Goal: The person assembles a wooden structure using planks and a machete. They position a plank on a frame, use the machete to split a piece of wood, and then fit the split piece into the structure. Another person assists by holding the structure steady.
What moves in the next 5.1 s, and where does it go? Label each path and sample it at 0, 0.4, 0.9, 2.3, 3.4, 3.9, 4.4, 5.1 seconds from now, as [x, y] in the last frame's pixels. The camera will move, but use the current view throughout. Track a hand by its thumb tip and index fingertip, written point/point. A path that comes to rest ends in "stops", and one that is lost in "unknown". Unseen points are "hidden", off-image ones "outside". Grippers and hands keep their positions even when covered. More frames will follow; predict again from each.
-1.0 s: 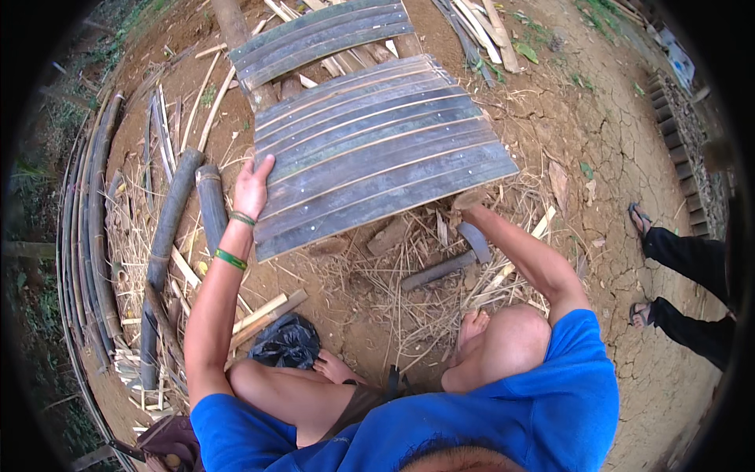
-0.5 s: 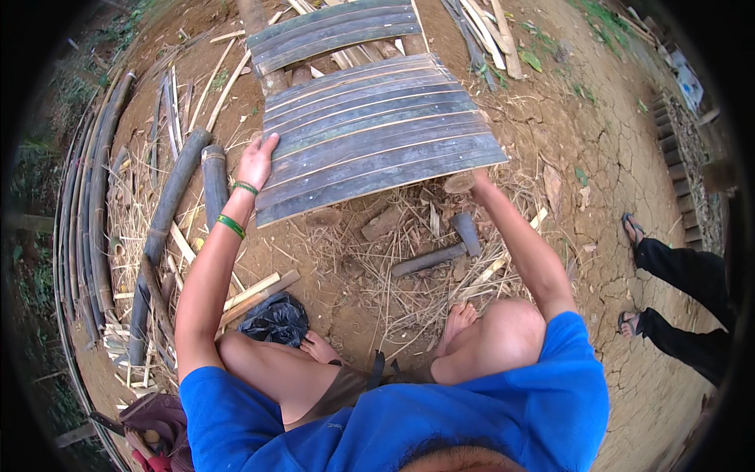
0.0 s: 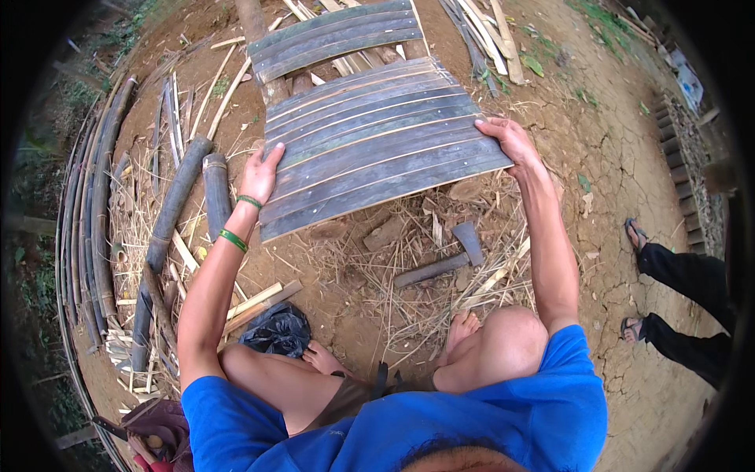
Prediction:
bamboo slat chair with wooden frame: [375, 144] [377, 140] [375, 143] [373, 128] stops
left hand: [283, 143]/[279, 147] [293, 139]/[282, 140] [295, 145]/[282, 146] [300, 163]/[261, 179] [317, 172]/[281, 161] [323, 169]/[283, 155] [344, 163]/[306, 135] [360, 198]/[314, 148]
right hand: [477, 121]/[472, 127] [476, 118]/[473, 128] [479, 120]/[485, 139] [464, 120]/[468, 138] [421, 119]/[440, 93] [441, 131]/[461, 110] [377, 141]/[394, 106] unknown

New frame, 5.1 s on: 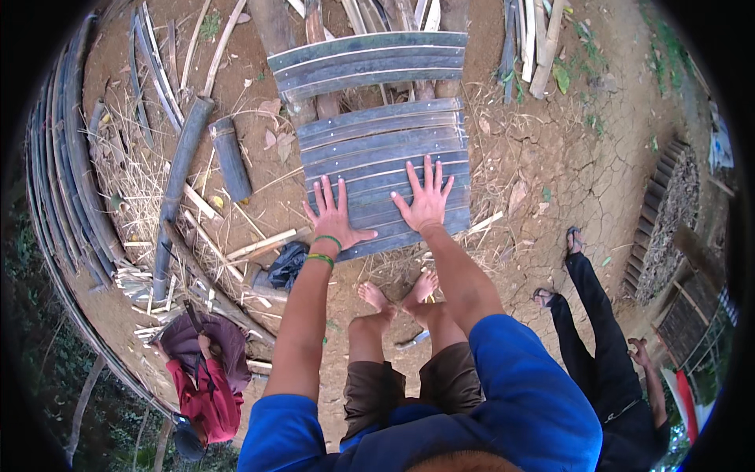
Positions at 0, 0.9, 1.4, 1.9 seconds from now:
bamboo slat chair with wooden frame: [385, 175] [388, 184] [394, 199] [406, 177]
left hand: [373, 236]/[339, 181] [342, 219]/[317, 194] [363, 259]/[336, 220] [369, 251]/[357, 211]

